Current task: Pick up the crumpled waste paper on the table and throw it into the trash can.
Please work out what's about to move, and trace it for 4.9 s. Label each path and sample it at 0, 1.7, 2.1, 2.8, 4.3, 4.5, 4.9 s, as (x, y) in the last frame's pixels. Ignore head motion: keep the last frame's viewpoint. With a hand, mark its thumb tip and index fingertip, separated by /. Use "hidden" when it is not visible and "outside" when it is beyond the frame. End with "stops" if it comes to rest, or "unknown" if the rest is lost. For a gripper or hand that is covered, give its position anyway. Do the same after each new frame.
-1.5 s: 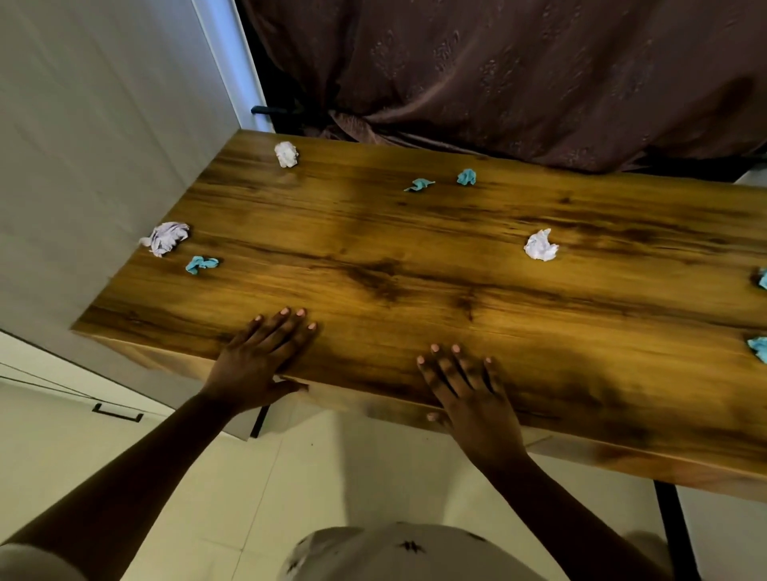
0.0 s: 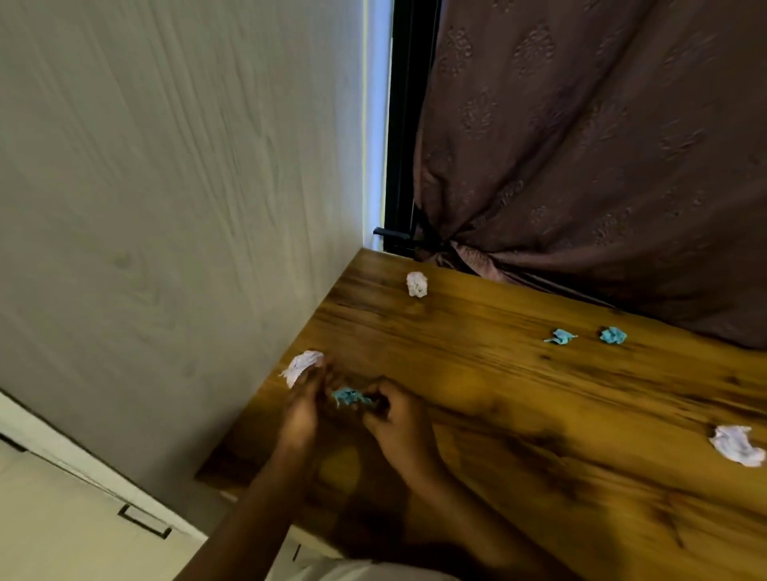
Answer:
large white crumpled paper: (302, 367) hidden (387, 362) (480, 389) (592, 414) (590, 414) (664, 434)
teal crumpled paper: (350, 397) hidden (379, 363) (491, 393) (662, 430) (662, 431) hidden
small white crumpled paper: (416, 284) (415, 282) (418, 309) (497, 362) (616, 385) (615, 385) (701, 404)
teal crumpled paper: (560, 337) (560, 337) (560, 337) (560, 337) (615, 408) (613, 408) (694, 430)
teal crumpled paper: (612, 335) (612, 335) (612, 335) (612, 335) (612, 341) (615, 360) (705, 396)
right hand: (358, 411)/(359, 389) (417, 290)/(421, 269) (416, 319)/(429, 297) (570, 345)/(568, 322) (617, 342)/(605, 324) (619, 358)/(605, 353) (695, 394)/(689, 385)

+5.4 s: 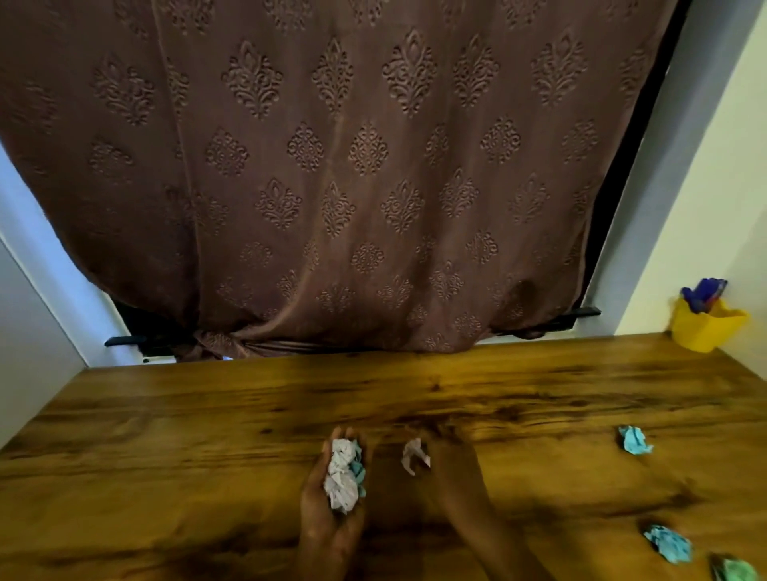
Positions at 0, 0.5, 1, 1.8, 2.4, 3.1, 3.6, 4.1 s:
large white crumpled paper: (342, 488) (344, 505) (383, 542) (585, 562) (669, 580) (613, 486) (655, 513) (696, 548)
small white crumpled paper: (343, 453) (349, 467) hidden hidden hidden hidden hidden hidden
teal crumpled paper: (358, 472) (363, 492) hidden hidden hidden hidden hidden hidden
white crumpled paper: (415, 454) (425, 455) (410, 497) (590, 518) (660, 543) (607, 464) (639, 483) (673, 508)
blue crumpled paper: (669, 543) (669, 543) (669, 543) (667, 535) (662, 512) (620, 435) (660, 454) (701, 488)
green crumpled paper: (736, 570) (736, 570) (736, 570) (736, 570) (736, 570) (736, 570) (736, 570) outside
left hand: (311, 432)/(317, 420) (338, 476)/(356, 438) (394, 490)/(424, 465) (614, 514)/(602, 485) (681, 528)/(698, 536) (627, 454)/(619, 442) (663, 467)/(635, 451) (727, 510)/(685, 481)
right hand: (408, 453)/(398, 432) (421, 474)/(417, 462) (419, 531)/(404, 493) (665, 575)/(658, 544) (667, 509)/(639, 491) (643, 445)/(636, 430) (661, 469)/(648, 458) outside/(713, 560)

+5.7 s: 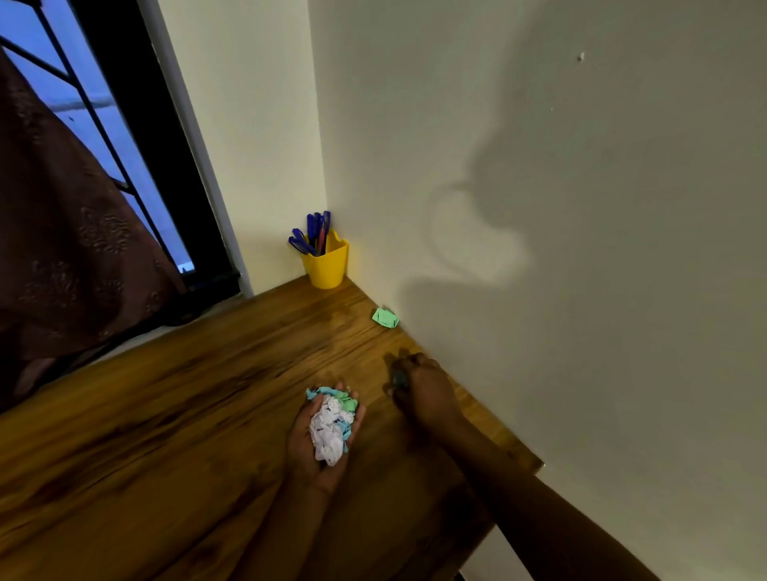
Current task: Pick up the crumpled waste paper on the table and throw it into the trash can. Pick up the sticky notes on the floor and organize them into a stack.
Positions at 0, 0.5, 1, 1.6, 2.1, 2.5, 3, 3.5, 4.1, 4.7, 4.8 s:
large white crumpled paper: (327, 443) (322, 431) (318, 419) (304, 409) (367, 438) outside outside outside hidden hidden hidden
blue crumpled paper: (319, 393) (309, 383) (300, 374) (286, 364) (349, 384) (485, 525) outside hidden hidden hidden hidden
green crumpled paper: (345, 401) (336, 384) (327, 368) (313, 357) (373, 381) hidden hidden hidden hidden hidden hidden
light blue crumpled paper: (399, 380) (353, 399) (334, 408) (323, 400) (388, 432) hidden hidden hidden hidden hidden hidden
light green crumpled paper: (385, 317) (385, 317) (385, 317) (384, 337) (384, 362) hidden hidden hidden hidden hidden hidden
right hand: (391, 380)/(393, 354) (350, 400)/(348, 389) (340, 402)/(334, 396) (370, 328)/(369, 323) (387, 361)/(371, 347) (523, 531)/(499, 511) outside outside outside unknown

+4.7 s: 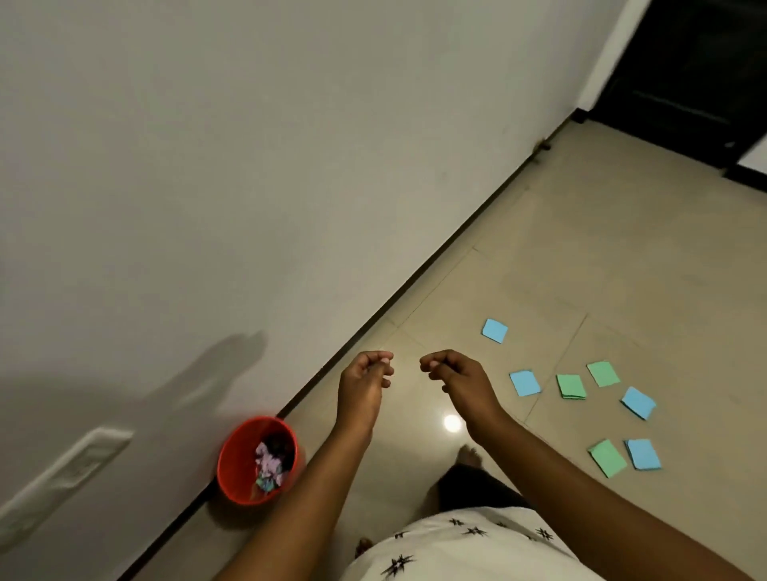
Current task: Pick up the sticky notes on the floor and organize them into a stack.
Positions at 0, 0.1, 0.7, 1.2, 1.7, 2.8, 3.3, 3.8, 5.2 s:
blue sticky note: (495, 329) (495, 329) (495, 329) (495, 329) (489, 332) (545, 348) (533, 353) (533, 352) hidden
green sticky note: (570, 386) (570, 386) (570, 386) (570, 386) (570, 386) (570, 386) (568, 385) (567, 362) (516, 358)
left hand: (384, 363)/(394, 358) (414, 342)/(425, 339) (574, 236)/(582, 236) (523, 286)/(526, 287) (487, 302)/(493, 302) (549, 345)/(549, 343) (538, 349)/(537, 346) (534, 347)/(535, 346) (519, 349)/(518, 352)
right hand: (436, 364)/(420, 363) (464, 343)/(452, 340) (601, 265)/(592, 261) (529, 311)/(531, 309) (498, 336)/(499, 329) (568, 386)/(571, 389) (566, 391)/(587, 395) (575, 372)/(579, 372) (528, 397)/(531, 397)

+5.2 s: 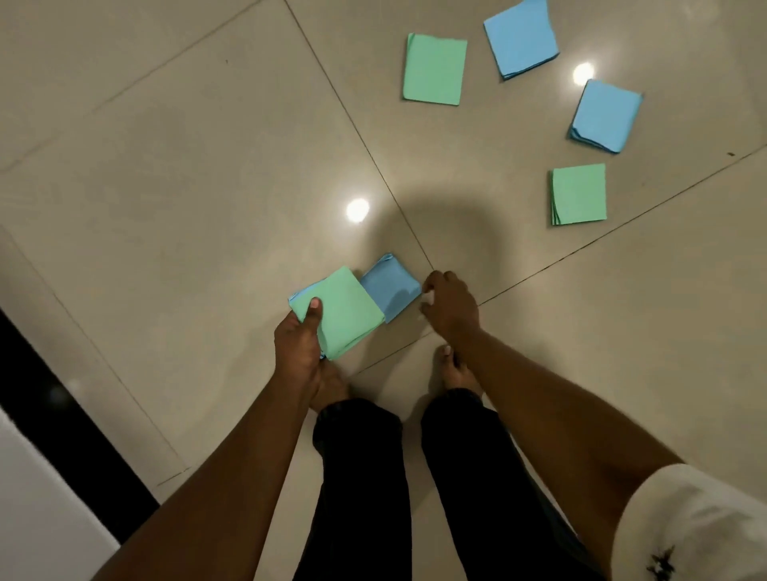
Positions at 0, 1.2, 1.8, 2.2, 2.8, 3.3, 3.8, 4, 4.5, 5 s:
blue sticky note: (391, 286) (454, 269) (527, 243) (508, 193) (505, 185) hidden hidden hidden hidden hidden
green sticky note: (339, 311) (384, 298) hidden hidden hidden hidden hidden hidden hidden hidden
green sticky note: (579, 194) (579, 194) (579, 194) (573, 192) (603, 166) (491, 131) (489, 126) (500, 144) (516, 152) hidden
blue sticky note: (605, 115) (605, 115) (605, 115) (605, 115) (605, 115) (605, 115) (605, 115) (598, 113) (644, 74) (474, 114)
left hand: (321, 299)/(326, 298) (373, 279)/(377, 274) (529, 214)/(510, 209) (509, 168)/(498, 165) (507, 160)/(498, 158) (521, 96)/(503, 94) (504, 96)/(492, 91) (511, 122)/(501, 118) (531, 124)/(515, 125) (476, 95)/(453, 111)
right hand: (426, 301)/(427, 287) (479, 255)/(496, 246) (603, 215)/(618, 209) (582, 195)/(618, 187) (633, 163)/(631, 158) (535, 101)/(539, 106) (627, 106)/(633, 65) (599, 132)/(626, 79) (654, 70)/(649, 67) (501, 68)/(509, 81)

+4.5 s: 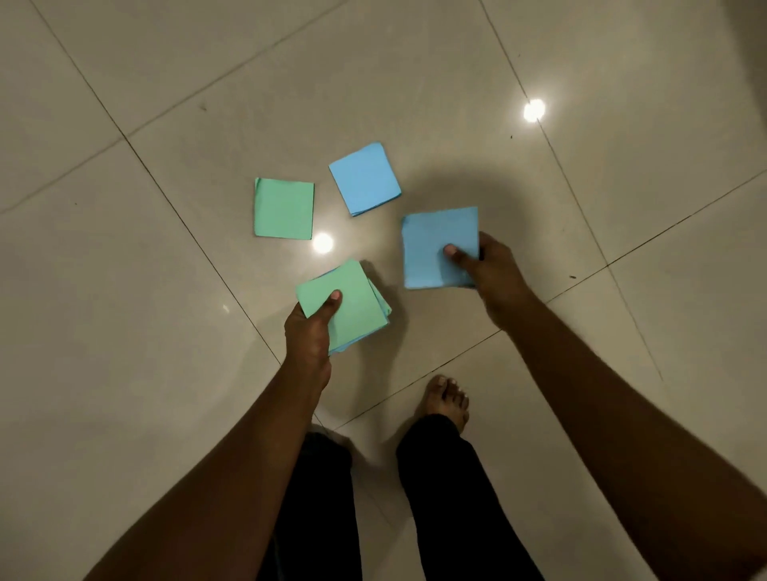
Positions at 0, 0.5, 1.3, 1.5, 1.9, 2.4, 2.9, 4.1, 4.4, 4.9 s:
blue sticky note: (440, 248) (285, 286) (232, 304) (237, 308) (208, 309) hidden hidden hidden hidden hidden
green sticky note: (284, 208) (284, 208) (284, 245) (282, 246) (283, 246) (267, 280) (275, 270) hidden hidden hidden
blue sticky note: (366, 178) (366, 178) (366, 178) (366, 178) (366, 178) (366, 178) (366, 178) (330, 207) hidden hidden
left hand: (341, 293)/(333, 287) (283, 271)/(274, 274) (218, 292)/(215, 293) (221, 297)/(219, 298) (198, 297)/(191, 297) (217, 269)/(250, 273) (265, 259)/(262, 260) unknown
right hand: (445, 248)/(447, 239) (296, 254)/(318, 254) (302, 227)/(312, 215) (300, 253)/(321, 226) (290, 253)/(315, 234) (281, 278)/(294, 281) (360, 210)/(383, 190) (333, 120)/(444, 57) unknown

